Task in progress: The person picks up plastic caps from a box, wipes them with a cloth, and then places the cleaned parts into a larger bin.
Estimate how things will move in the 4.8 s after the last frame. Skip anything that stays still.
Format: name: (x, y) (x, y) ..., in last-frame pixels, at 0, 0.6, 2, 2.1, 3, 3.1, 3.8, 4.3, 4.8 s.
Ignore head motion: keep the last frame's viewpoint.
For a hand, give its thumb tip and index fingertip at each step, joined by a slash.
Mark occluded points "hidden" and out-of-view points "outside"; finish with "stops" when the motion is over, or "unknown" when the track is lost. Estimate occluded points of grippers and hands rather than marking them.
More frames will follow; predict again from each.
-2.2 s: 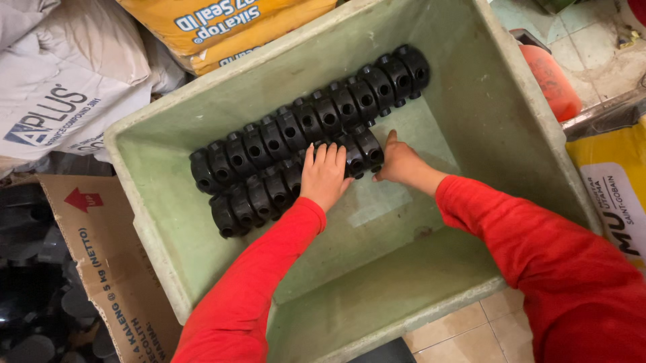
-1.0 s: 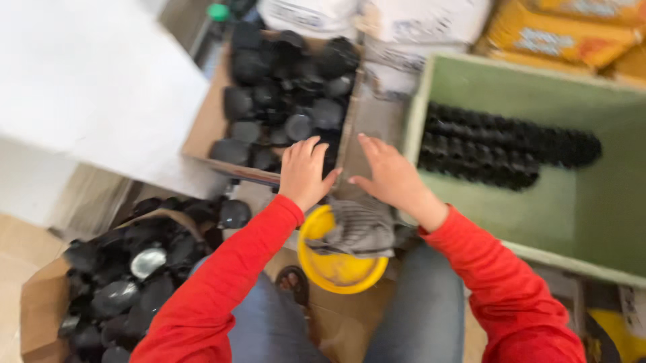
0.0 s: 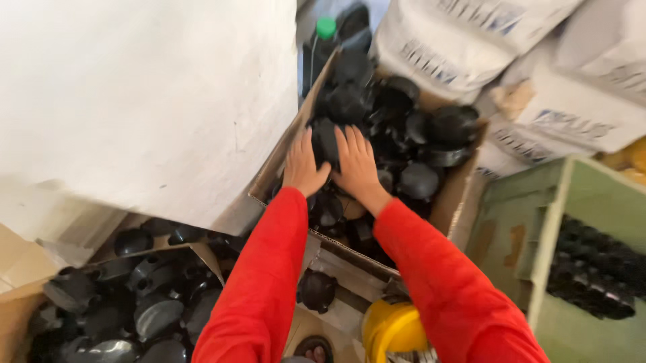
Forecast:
round black plastic cap: (324, 142) (406, 318) (402, 330) (403, 331) (399, 328) (400, 330) (416, 328) stops
grey checked cloth: (412, 356) (412, 356) (443, 317) (441, 325) (447, 344) (449, 343) (456, 348) stops
left hand: (327, 165)/(309, 128) (422, 358)/(382, 285) outside/(380, 306) outside/(380, 306) (394, 351)/(390, 308) (400, 358)/(392, 311) (403, 359)/(400, 311) stops
right hand: (333, 171)/(338, 128) (406, 355)/(434, 310) (435, 332)/(434, 322) (454, 337)/(448, 340) outside/(406, 351) outside/(413, 337) outside/(409, 336) outside/(415, 337) outside/(409, 333)

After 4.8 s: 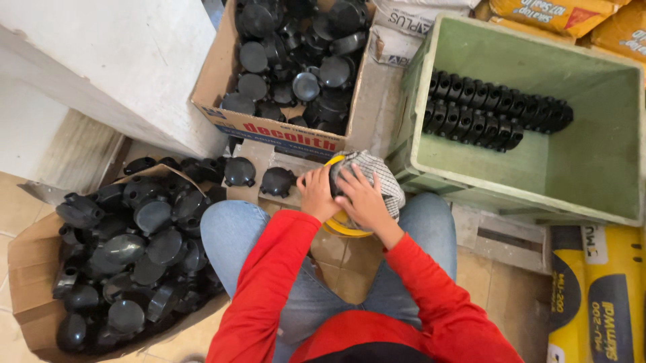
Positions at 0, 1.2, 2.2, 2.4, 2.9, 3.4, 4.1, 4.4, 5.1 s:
left hand: (341, 202)/(329, 166) (337, 194)/(321, 166) (339, 188)/(336, 162) (343, 186)/(338, 163) (343, 185)/(339, 165) (341, 186)/(339, 164) (346, 198)/(353, 179) (346, 202)/(328, 163) (346, 200)/(327, 161)
right hand: (335, 201)/(335, 179) (329, 190)/(331, 167) (356, 185)/(366, 163) (352, 184)/(359, 162) (347, 186)/(359, 159) (347, 181)/(358, 155) (355, 194)/(369, 166) (351, 197)/(362, 173) (352, 200)/(359, 175)

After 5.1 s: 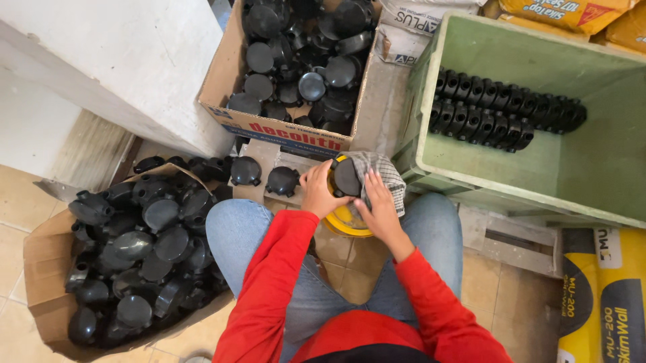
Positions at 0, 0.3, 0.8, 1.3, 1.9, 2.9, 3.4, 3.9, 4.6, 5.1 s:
round black plastic cap: (346, 177) (342, 179) hidden hidden hidden (347, 178) (349, 178) (348, 174) (339, 165) (362, 176)
grey checked cloth: (380, 179) (378, 180) (375, 180) (377, 181) (373, 180) (377, 180) (376, 180) (377, 181) (378, 186) (368, 194)
left hand: (350, 200)/(332, 160) (348, 197)/(333, 163) (342, 194)/(333, 167) (343, 195)/(330, 161) (335, 184)/(329, 162) (342, 198)/(339, 165) (340, 199)/(342, 167) (341, 195)/(332, 163) (338, 190)/(315, 155) (344, 187)/(351, 166)
right hand: (356, 200)/(363, 175) (340, 200)/(342, 171) (329, 206)/(332, 183) (330, 206)/(337, 177) (325, 211)/(329, 183) (341, 189)/(357, 162) (350, 184)/(360, 162) (345, 176)/(368, 159) (350, 187)/(371, 173) (369, 185)/(378, 159)

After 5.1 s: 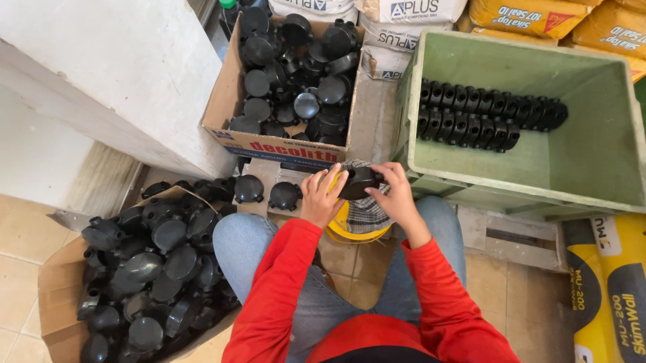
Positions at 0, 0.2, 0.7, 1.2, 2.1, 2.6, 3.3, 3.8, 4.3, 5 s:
round black plastic cap: (358, 183) (368, 184) (364, 186) (425, 178) (522, 140) (521, 142) (520, 144) (524, 140) (523, 142) (519, 141)
left hand: (343, 195)/(347, 174) (346, 192)/(339, 170) (349, 195)/(341, 175) (406, 181)/(406, 156) (505, 156)/(507, 131) (497, 154)/(506, 131) (497, 154)/(504, 133) (498, 153)/(506, 127) (497, 156)/(506, 127) (449, 113)/(448, 76)
right hand: (366, 191)/(372, 166) (374, 195)/(387, 177) (371, 200)/(377, 175) (430, 198)/(441, 169) (515, 156)/(528, 135) (515, 156)/(525, 136) (513, 157)/(528, 140) (514, 154)/(537, 133) (515, 158)/(539, 132) (458, 114)/(485, 79)

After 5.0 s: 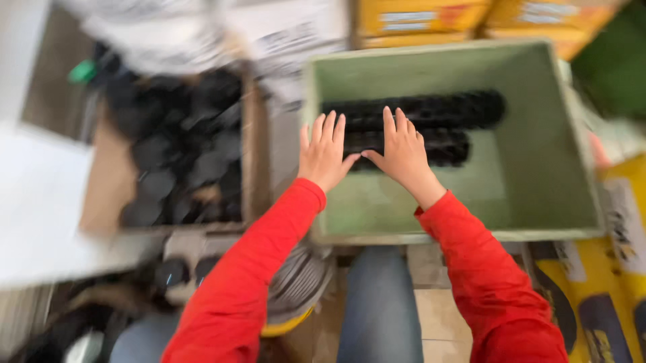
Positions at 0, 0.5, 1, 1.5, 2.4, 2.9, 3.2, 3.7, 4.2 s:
round black plastic cap: hidden hidden (180, 133) (166, 178) (221, 272) (241, 265) (245, 262) (248, 257) (247, 252)
grey checked cloth: (298, 284) (298, 284) (298, 284) (298, 284) (293, 260) (298, 255) (284, 265) stops
left hand: (355, 158)/(341, 116) (198, 190)/(175, 167) (175, 137)/(171, 133) (167, 197)/(142, 164) (238, 293)/(201, 268) (250, 287)/(218, 259) (258, 288)/(229, 257) (260, 283)/(232, 257) (259, 277)/(231, 253)
right hand: (366, 156)/(389, 110) (187, 197)/(176, 155) (191, 149)/(193, 122) (191, 201)/(160, 171) (257, 274)/(272, 248) (270, 265)/(270, 249) (257, 282)/(251, 277) (249, 308)/(249, 271) (240, 310)/(246, 271)

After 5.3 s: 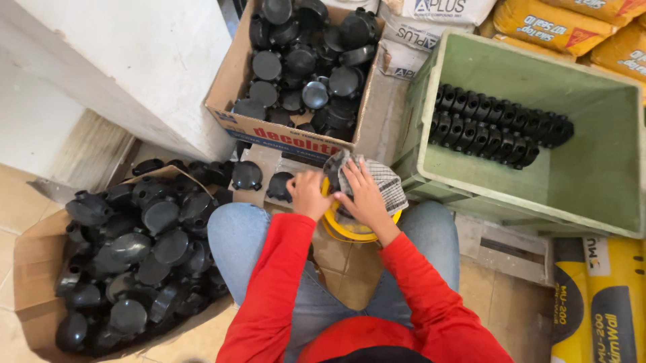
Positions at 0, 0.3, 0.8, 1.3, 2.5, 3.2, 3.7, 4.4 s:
left hand: (334, 198)/(324, 179) (332, 198)/(331, 161) (340, 200)/(326, 168) (348, 197)/(322, 175) (342, 191)/(331, 172) (330, 183)/(337, 172) (347, 201)/(330, 162) (344, 197)/(329, 163)
right hand: (333, 194)/(341, 168) (330, 221)/(333, 191) (334, 212)/(344, 184) (340, 203)/(357, 176) (349, 178)/(363, 157) (347, 195)/(360, 165) (338, 211)/(339, 183) (338, 195)/(341, 166)

